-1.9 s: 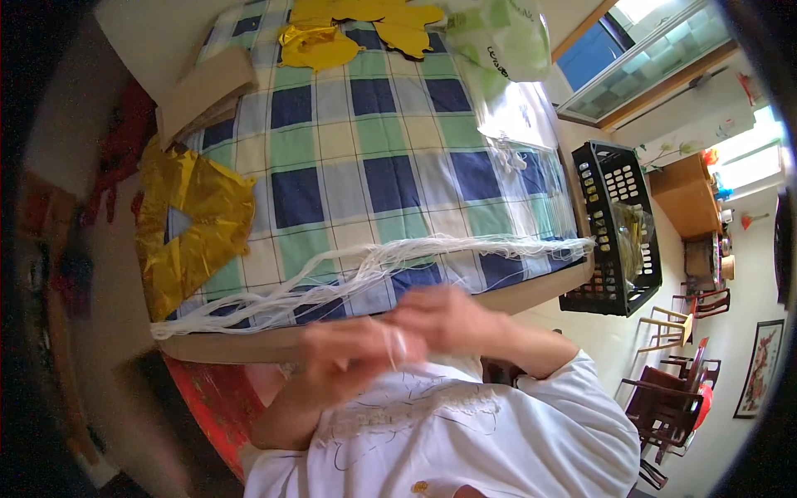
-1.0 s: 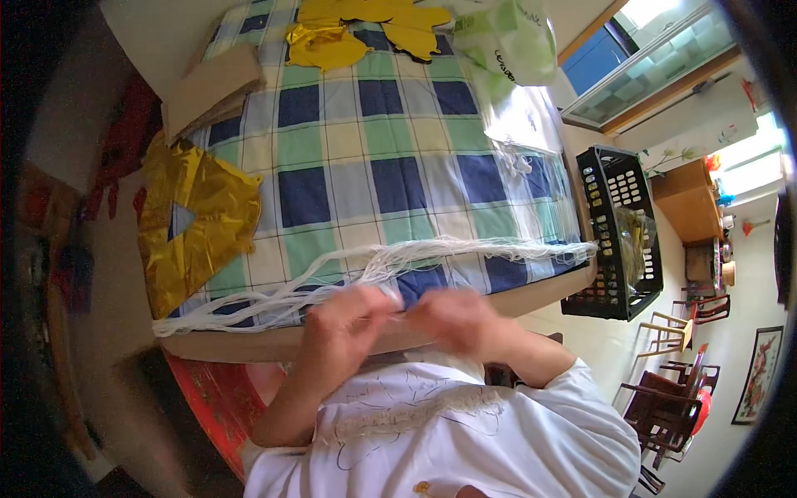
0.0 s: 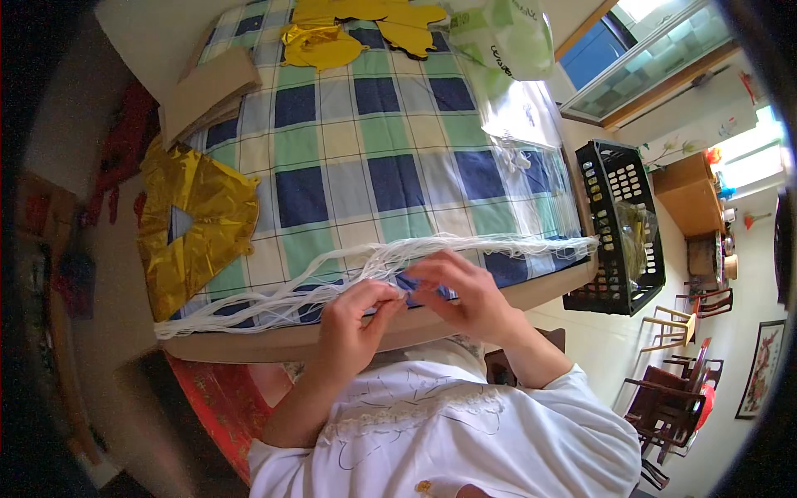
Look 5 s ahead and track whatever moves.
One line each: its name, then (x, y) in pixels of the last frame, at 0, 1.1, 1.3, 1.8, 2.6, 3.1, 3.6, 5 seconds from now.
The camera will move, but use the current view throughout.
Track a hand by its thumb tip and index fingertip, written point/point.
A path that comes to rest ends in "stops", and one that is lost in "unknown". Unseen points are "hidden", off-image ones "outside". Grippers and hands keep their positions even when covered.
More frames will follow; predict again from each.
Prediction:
white ribbon: (401, 296) (418, 311) (407, 289) (412, 281) (548, 165) (526, 152) hidden hidden
left hand: (397, 307)/(395, 296) (401, 312)/(402, 302) (401, 298)/(402, 295) (400, 287)/(400, 284) (387, 281)/(388, 275) (369, 282)/(367, 278) (430, 274)/(429, 267) (378, 286)/(385, 290)
right hand: (420, 292)/(413, 275) (423, 294)/(421, 288) (414, 292)/(412, 284) (412, 287)/(414, 278) (545, 161)/(546, 159) (530, 156)/(530, 147) (489, 218)/(485, 211) (403, 303)/(395, 293)

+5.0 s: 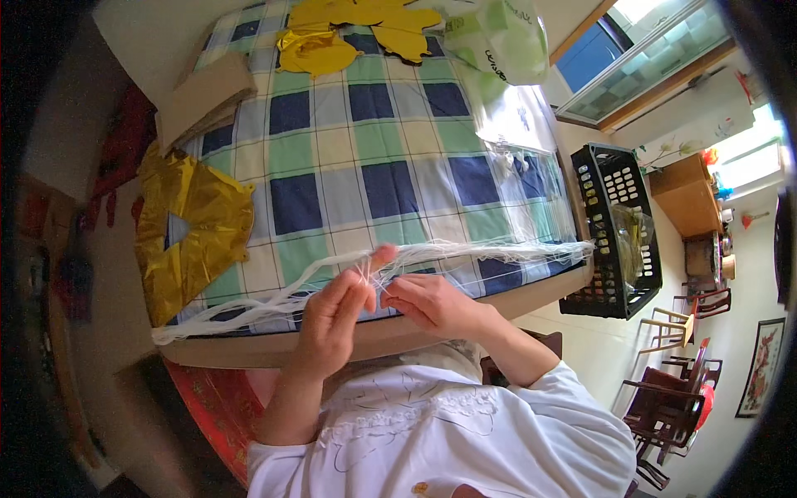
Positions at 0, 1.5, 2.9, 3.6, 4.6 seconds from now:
white ribbon: (372, 279) (389, 340) (381, 308) (394, 307) (393, 310)
left hand: (372, 292)/(379, 296) (389, 353)/(400, 349) (387, 336)/(400, 318) (397, 315)/(394, 317) (398, 315)/(392, 311)
right hand: (398, 309)/(389, 298) (408, 330)/(401, 312) (404, 322)/(398, 306) (407, 314)/(402, 302) (404, 322)/(400, 307)

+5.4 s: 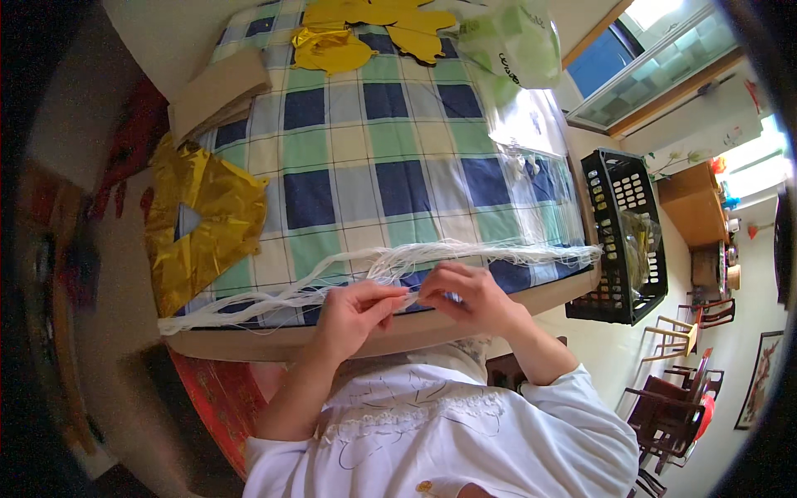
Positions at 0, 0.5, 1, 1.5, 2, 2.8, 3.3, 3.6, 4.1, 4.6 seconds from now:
white ribbon: (411, 300) (421, 313) (416, 288) (416, 272) (527, 172) (546, 159) hidden hidden hidden hidden
left hand: (399, 304)/(408, 297) (407, 323)/(407, 318) (399, 301)/(400, 296) (411, 290)/(404, 285) (401, 292)/(410, 270) (382, 292)/(387, 283) (384, 296)/(390, 286) (384, 296)/(389, 286) (411, 296)/(414, 281) (290, 284)/(297, 275)
right hand: (426, 306)/(424, 299) (416, 297)/(417, 289) (414, 302)/(414, 292) (414, 287)/(414, 285) (532, 181)/(535, 178) (547, 163)/(543, 156) (518, 159)/(522, 156) (537, 156)/(538, 151) (438, 289)/(440, 282) (424, 295)/(417, 301)

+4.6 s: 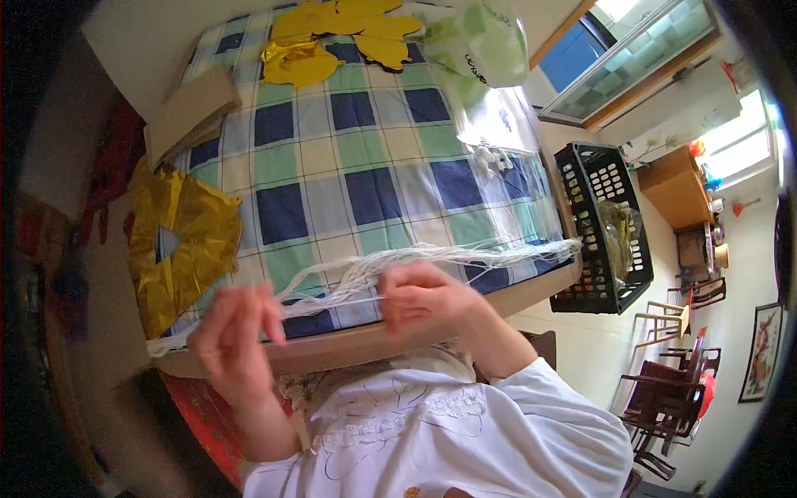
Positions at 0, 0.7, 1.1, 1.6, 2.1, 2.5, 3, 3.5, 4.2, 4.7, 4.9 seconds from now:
white ribbon: (342, 300) (349, 303) (360, 310) (349, 301) (360, 314) (372, 350) (375, 332) (376, 324) (371, 299) (372, 300) (375, 306)
left hand: (258, 303)/(265, 293) (355, 327)/(363, 327) (359, 331)/(364, 326) (340, 324)/(349, 306) (362, 380)/(365, 325) (375, 372)/(373, 353) (383, 359)/(386, 322) (383, 342)/(380, 325) (366, 306)/(376, 307) stops
right hand: (395, 303)/(388, 309) (385, 340)/(380, 329) (386, 354)/(381, 341) (386, 334)/(375, 323) (393, 338)/(380, 322) (394, 342)/(383, 327) (401, 337)/(388, 327) (403, 317)/(395, 305) (398, 312)/(390, 307) (400, 303)/(395, 290) (393, 323)/(382, 308)

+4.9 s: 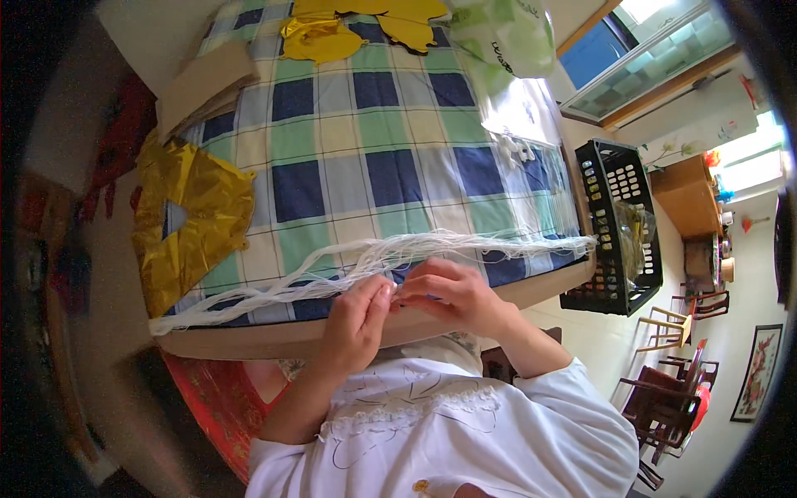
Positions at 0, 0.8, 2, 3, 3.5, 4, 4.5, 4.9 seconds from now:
white ribbon: (394, 290) (390, 296) (386, 282) (402, 291) (411, 308) (414, 283) (415, 272) (405, 270)
left hand: (389, 290)/(390, 295) (387, 294)/(382, 304) (382, 280)/(382, 287) (392, 296)/(393, 293) (391, 301)/(392, 301) (400, 287)/(400, 284) (399, 278)/(397, 279) (398, 273)/(398, 264)
right hand: (411, 308)/(402, 292) (409, 313)/(402, 301) (399, 307)/(394, 297) (411, 297)/(415, 289) (415, 272)/(411, 266) (405, 268)/(404, 260) (408, 271)/(409, 260) (422, 273)/(421, 265)

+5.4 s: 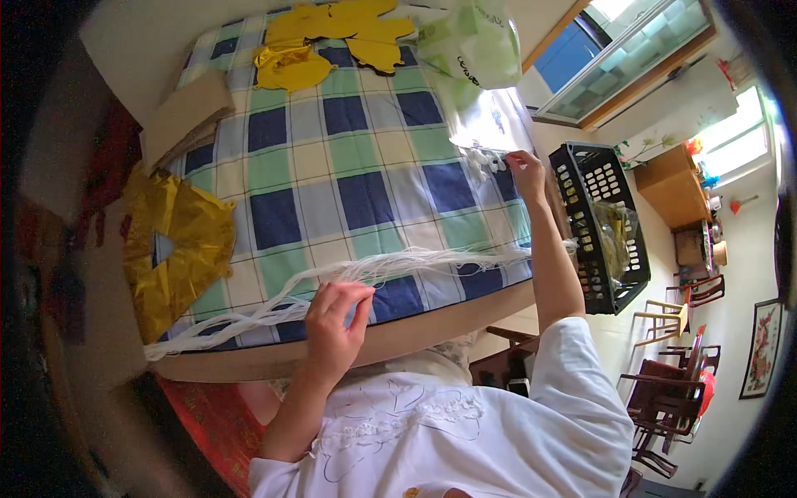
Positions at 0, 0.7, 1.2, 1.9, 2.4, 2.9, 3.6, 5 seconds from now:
white ribbon: hidden hidden (419, 287) (338, 335) (354, 352) (337, 294) (336, 311) (369, 310)
left hand: (366, 300)/(367, 293) (378, 291)/(374, 286) (406, 316)/(409, 310) (310, 348)/(310, 359) (345, 324)/(350, 322) (325, 304)/(328, 300) (336, 319)/(341, 313) (363, 329)/(362, 313)
right hand: (512, 156)/(512, 155) (415, 285)/(414, 280) (366, 258)/(367, 209) (365, 290)/(364, 293) (382, 313)/(373, 301) (370, 339)/(359, 324) (371, 335)/(360, 320) (382, 324)/(374, 313)

